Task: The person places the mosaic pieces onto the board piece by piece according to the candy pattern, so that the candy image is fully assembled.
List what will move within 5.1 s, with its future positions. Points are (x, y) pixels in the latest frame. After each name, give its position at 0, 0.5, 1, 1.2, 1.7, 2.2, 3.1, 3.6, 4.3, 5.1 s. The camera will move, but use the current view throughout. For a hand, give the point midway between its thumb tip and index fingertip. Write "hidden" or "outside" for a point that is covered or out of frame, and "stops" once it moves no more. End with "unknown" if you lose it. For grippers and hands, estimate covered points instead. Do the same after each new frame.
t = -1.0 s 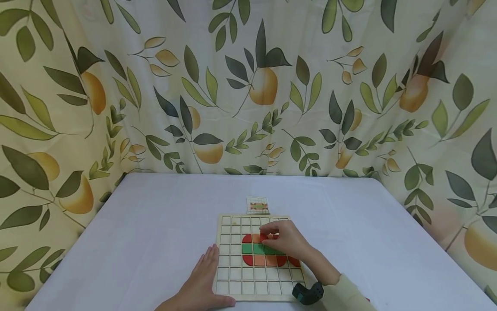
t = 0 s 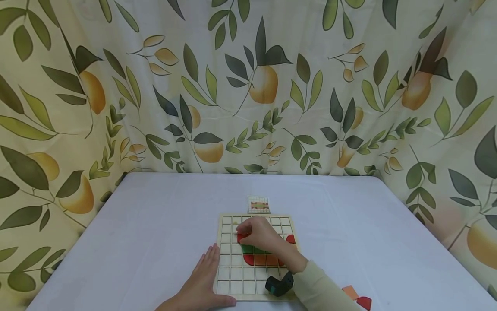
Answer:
right hand: (246, 236) (242, 235) (241, 236) (241, 236) (243, 236) (253, 242) (289, 252) (315, 258) (346, 273) (356, 294)

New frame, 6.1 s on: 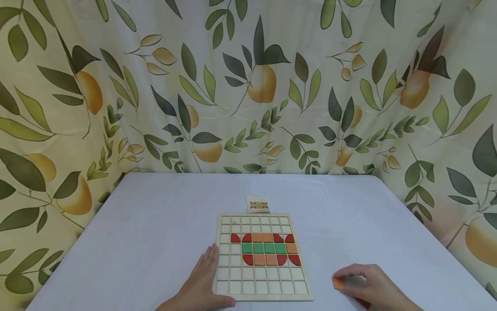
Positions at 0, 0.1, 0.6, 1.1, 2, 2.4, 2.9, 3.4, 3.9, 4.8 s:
orange square mosaic tile: (339, 282) (335, 279) (316, 268) (306, 262) (278, 250) (267, 248) (256, 244) (245, 244) (239, 248) (236, 247)
right hand: (343, 282) (340, 280) (322, 268) (311, 261) (283, 249) (273, 246) (262, 242) (250, 244) (244, 248) (242, 248)

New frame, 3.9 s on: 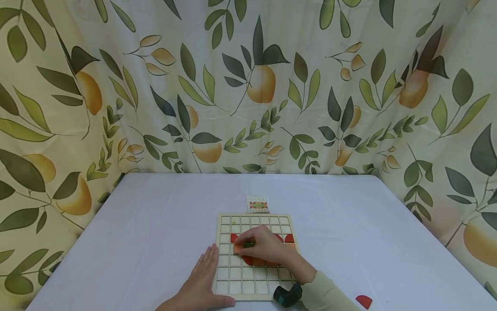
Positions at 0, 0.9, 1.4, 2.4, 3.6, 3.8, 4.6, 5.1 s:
right hand: (244, 248) (241, 248) (241, 249) (261, 255) (318, 274) (328, 279) (365, 292) (368, 298)

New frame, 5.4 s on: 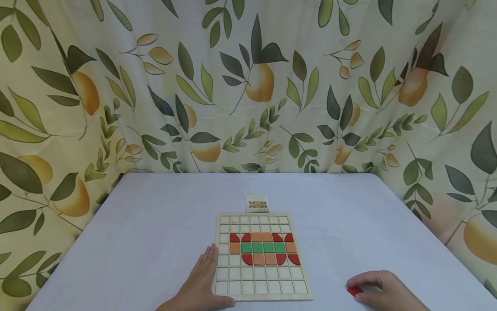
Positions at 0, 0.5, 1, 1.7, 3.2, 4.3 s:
red quarter-circle mosaic tile: (354, 291) (333, 271) (320, 255) (322, 262) (319, 258) (283, 254)
right hand: (359, 290) (338, 272) (323, 257) (326, 261) (323, 258) (288, 254)

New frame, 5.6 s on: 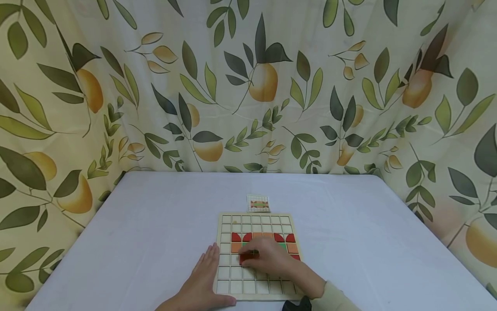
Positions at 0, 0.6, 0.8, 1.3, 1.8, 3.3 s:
right hand: (248, 260) (245, 259) (247, 257) (246, 258) (244, 258) (316, 275)

